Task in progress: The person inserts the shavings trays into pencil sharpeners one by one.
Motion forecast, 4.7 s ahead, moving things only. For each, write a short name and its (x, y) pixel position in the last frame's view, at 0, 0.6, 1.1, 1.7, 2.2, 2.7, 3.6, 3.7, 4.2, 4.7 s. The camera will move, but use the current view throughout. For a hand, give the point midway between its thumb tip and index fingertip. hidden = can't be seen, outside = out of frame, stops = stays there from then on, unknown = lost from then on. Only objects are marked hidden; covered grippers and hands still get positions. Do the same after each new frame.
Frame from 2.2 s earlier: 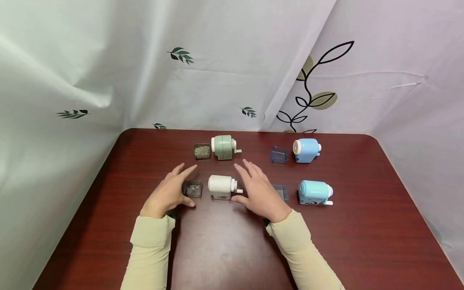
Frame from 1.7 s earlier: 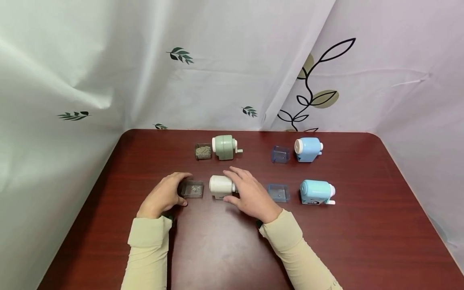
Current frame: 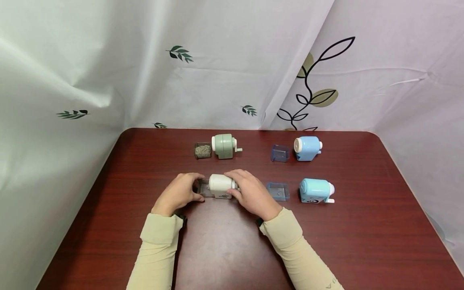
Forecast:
left hand: (200, 190) (204, 191) (207, 191) (209, 193) (211, 194) (212, 193) (214, 192) (214, 192) (214, 187) (226, 178)

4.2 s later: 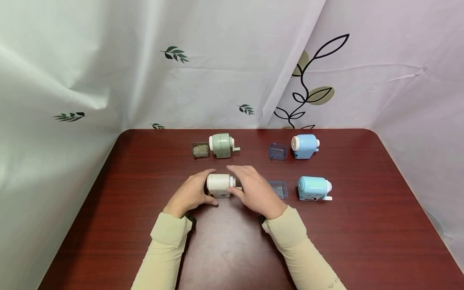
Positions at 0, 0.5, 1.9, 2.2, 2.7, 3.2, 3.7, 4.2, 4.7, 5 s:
clear light blue shavings tray: (278, 188) (278, 188) (278, 188) (275, 190) (277, 190) (281, 190) (285, 189) (288, 190) stops
left hand: (212, 187) (223, 177) (268, 193) (266, 193) (269, 194) (273, 194) (277, 192) (282, 193) (285, 192) (287, 193)
right hand: (224, 179) (272, 170) (305, 184) (306, 186) stops

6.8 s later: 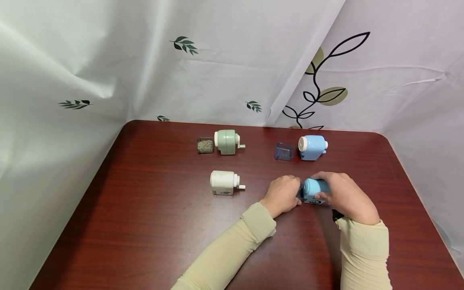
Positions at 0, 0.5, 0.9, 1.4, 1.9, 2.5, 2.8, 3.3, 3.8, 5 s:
left hand: (299, 197) (300, 197) (302, 197) (303, 197) (304, 197) (305, 196) (305, 196) (303, 196) (291, 181) (196, 139)
right hand: (312, 192) (312, 191) (313, 190) (313, 190) (312, 190) (312, 190) (313, 190) (312, 190) (302, 185) (230, 132)

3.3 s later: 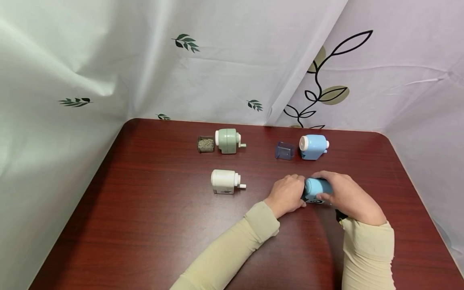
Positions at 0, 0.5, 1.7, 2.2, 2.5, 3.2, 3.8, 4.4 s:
left hand: (304, 196) (293, 180) (197, 138) (199, 143) (199, 144) (201, 143) (204, 144) (208, 145)
right hand: (314, 190) (304, 184) (231, 131) (221, 135) stops

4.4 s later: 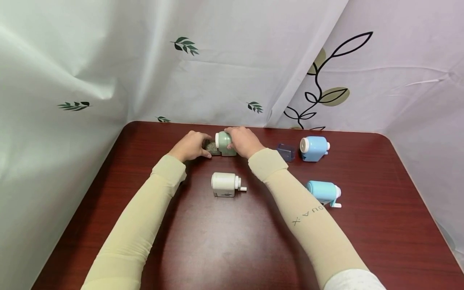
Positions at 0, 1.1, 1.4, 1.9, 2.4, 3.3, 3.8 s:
left hand: (208, 148) (214, 147) (214, 147) (217, 145) stops

